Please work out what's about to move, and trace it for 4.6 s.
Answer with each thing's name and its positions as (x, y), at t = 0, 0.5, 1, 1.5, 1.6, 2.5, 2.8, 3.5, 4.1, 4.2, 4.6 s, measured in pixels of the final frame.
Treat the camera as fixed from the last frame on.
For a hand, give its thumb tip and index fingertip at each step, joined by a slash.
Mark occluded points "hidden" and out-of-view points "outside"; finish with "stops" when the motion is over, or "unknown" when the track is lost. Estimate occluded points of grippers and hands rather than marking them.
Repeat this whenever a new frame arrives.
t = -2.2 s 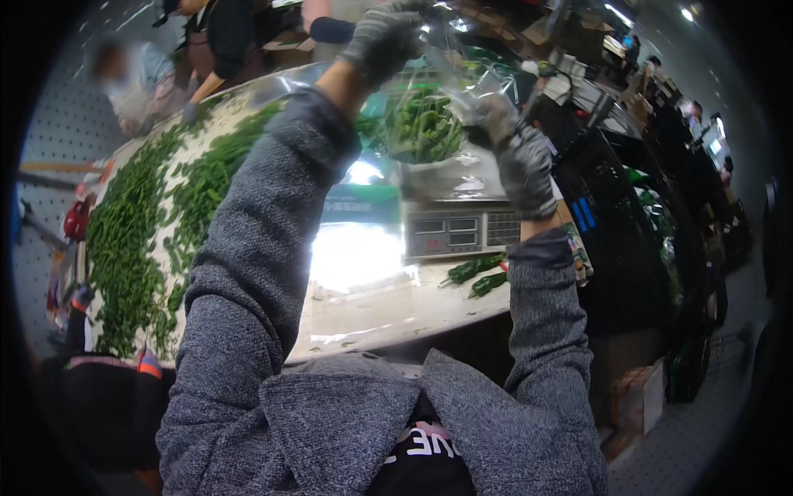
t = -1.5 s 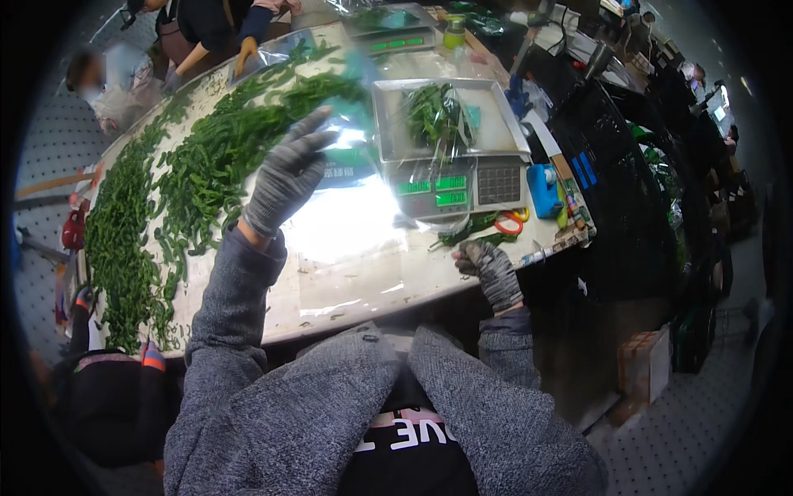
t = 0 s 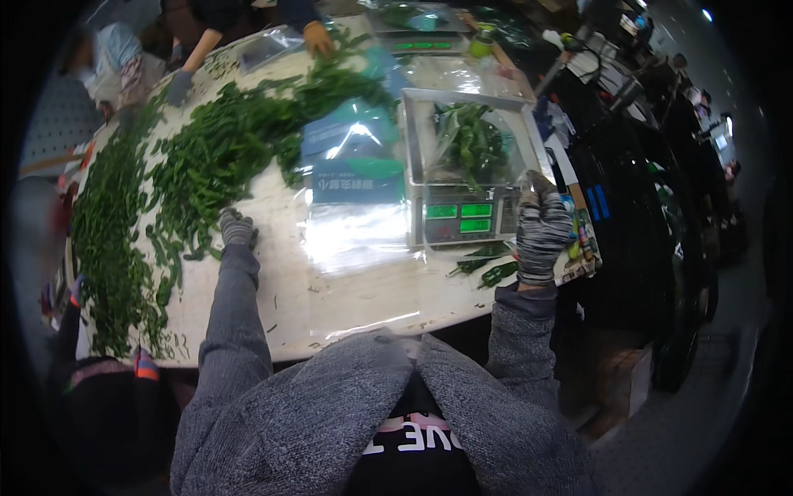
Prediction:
clear printed bag of green peppers: (471, 149) (474, 147) (468, 152) (468, 152) (468, 152) (468, 152) (468, 152) (467, 230) (463, 131) (465, 138) (459, 143)
handful of green peppers: (230, 215) (461, 223) hidden hidden hidden hidden hidden hidden hidden hidden hidden
green pepper: hidden hidden hidden (207, 235) (220, 234) (440, 135) hidden hidden hidden hidden hidden
left hand: (247, 214)/(236, 205) (470, 227)/(487, 207) (382, 179)/(400, 162) (227, 240)/(200, 231) (245, 237)/(228, 229) (443, 154)/(446, 137) (364, 121)/(360, 88) (403, 34)/(416, 11) (416, 175)/(413, 167) (406, 207)/(403, 201) (427, 215)/(420, 222)
right hand: (527, 186)/(531, 174) (512, 175)/(516, 169) (526, 237)/(526, 226) (479, 266)/(480, 260) (475, 267)/(476, 262) (481, 267)/(483, 258) (496, 258)/(511, 236) (589, 88)/(580, 84) (528, 194)/(525, 186) (522, 215)/(518, 207) (511, 228)/(508, 222)

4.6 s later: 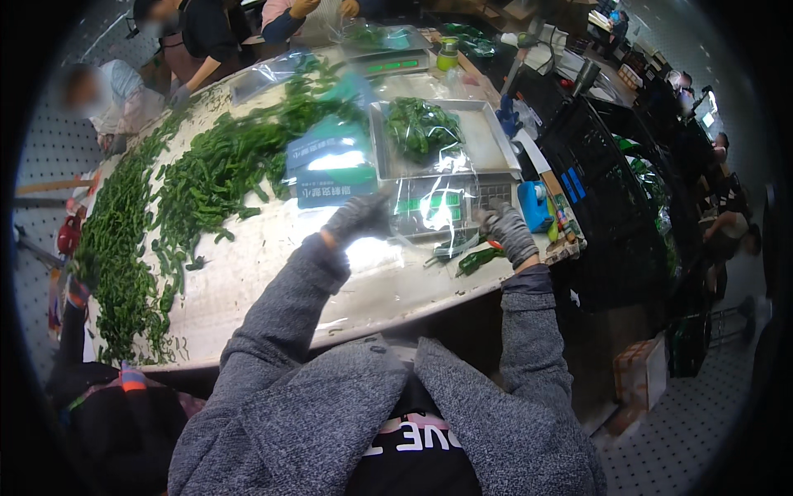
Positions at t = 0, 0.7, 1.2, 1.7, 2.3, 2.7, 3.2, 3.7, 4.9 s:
clear printed bag of green peppers: (423, 143) (421, 153) (422, 151) (423, 147) (425, 141) (431, 143) (428, 155) (425, 144) (463, 244)
left hand: (391, 202)/(389, 212) (378, 224)/(375, 226) (383, 224)/(382, 224) (362, 203)/(357, 176) (368, 198)/(376, 187) (384, 108)/(385, 117) (410, 123)/(413, 94) (397, 166)/(405, 134) (427, 232)/(438, 232)
right hand: (483, 216)/(480, 211) (402, 240)/(403, 222) (386, 234)/(385, 211) (588, 372)/(587, 367) (480, 214)/(489, 186) (490, 132)/(488, 142) (466, 155)/(474, 159) (447, 155)/(455, 138) (511, 275)/(502, 255)

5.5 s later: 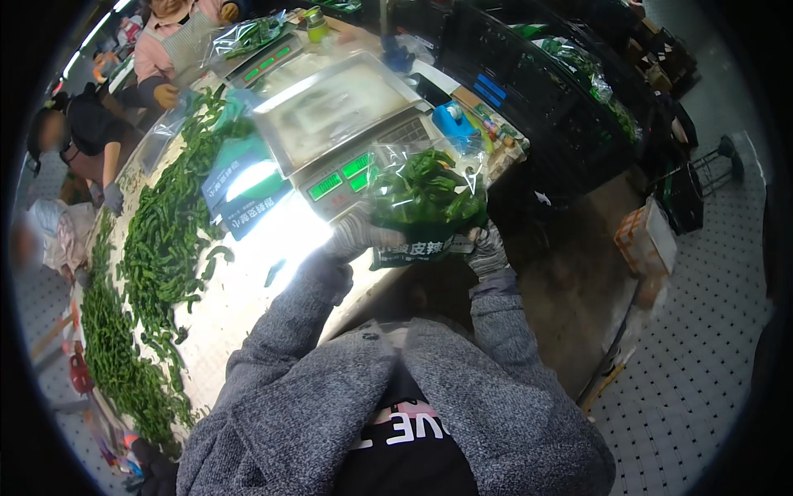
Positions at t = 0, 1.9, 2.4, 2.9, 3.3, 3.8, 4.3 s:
clear printed bag of green peppers: (426, 205) (525, 42) (531, 32) hidden hidden hidden hidden
black plastic crate of bagged peppers: (555, 87) (555, 87) (555, 87) (555, 87) (550, 83) (561, 88) (622, 169)
left hand: (403, 242)/(400, 183) (415, 200)/(412, 181) (435, 214)/(440, 194) (593, 194)/(606, 173) (625, 163)/(618, 150) (627, 156)/(625, 149) (663, 135)/(666, 118)
right hand: (470, 221)/(462, 200) (529, 44)/(533, 48) (524, 46)/(531, 59) (663, 158)/(658, 158) (629, 149)/(628, 140) (639, 117)/(634, 118) (702, 203)/(695, 196)

